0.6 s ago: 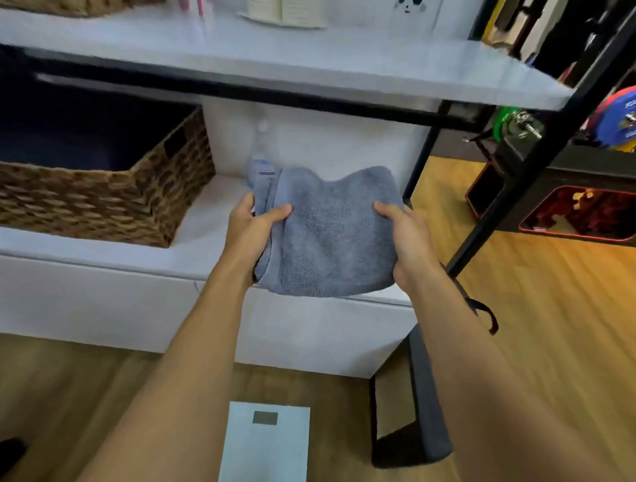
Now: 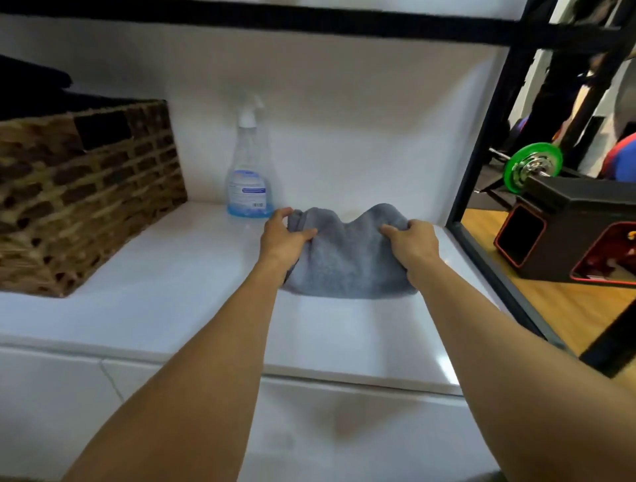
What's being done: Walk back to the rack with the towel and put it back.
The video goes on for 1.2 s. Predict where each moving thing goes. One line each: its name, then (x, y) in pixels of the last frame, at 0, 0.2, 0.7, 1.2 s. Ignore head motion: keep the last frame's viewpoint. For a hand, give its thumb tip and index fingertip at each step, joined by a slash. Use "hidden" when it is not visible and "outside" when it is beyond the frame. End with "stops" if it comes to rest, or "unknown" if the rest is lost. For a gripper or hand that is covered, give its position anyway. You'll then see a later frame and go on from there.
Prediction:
left hand: (316, 230)/(296, 210) (316, 223)/(300, 205) (346, 231)/(339, 226) (333, 229)/(328, 234)
right hand: (385, 224)/(391, 233) (381, 226)/(392, 227) (355, 230)/(364, 222) (373, 243)/(370, 251)

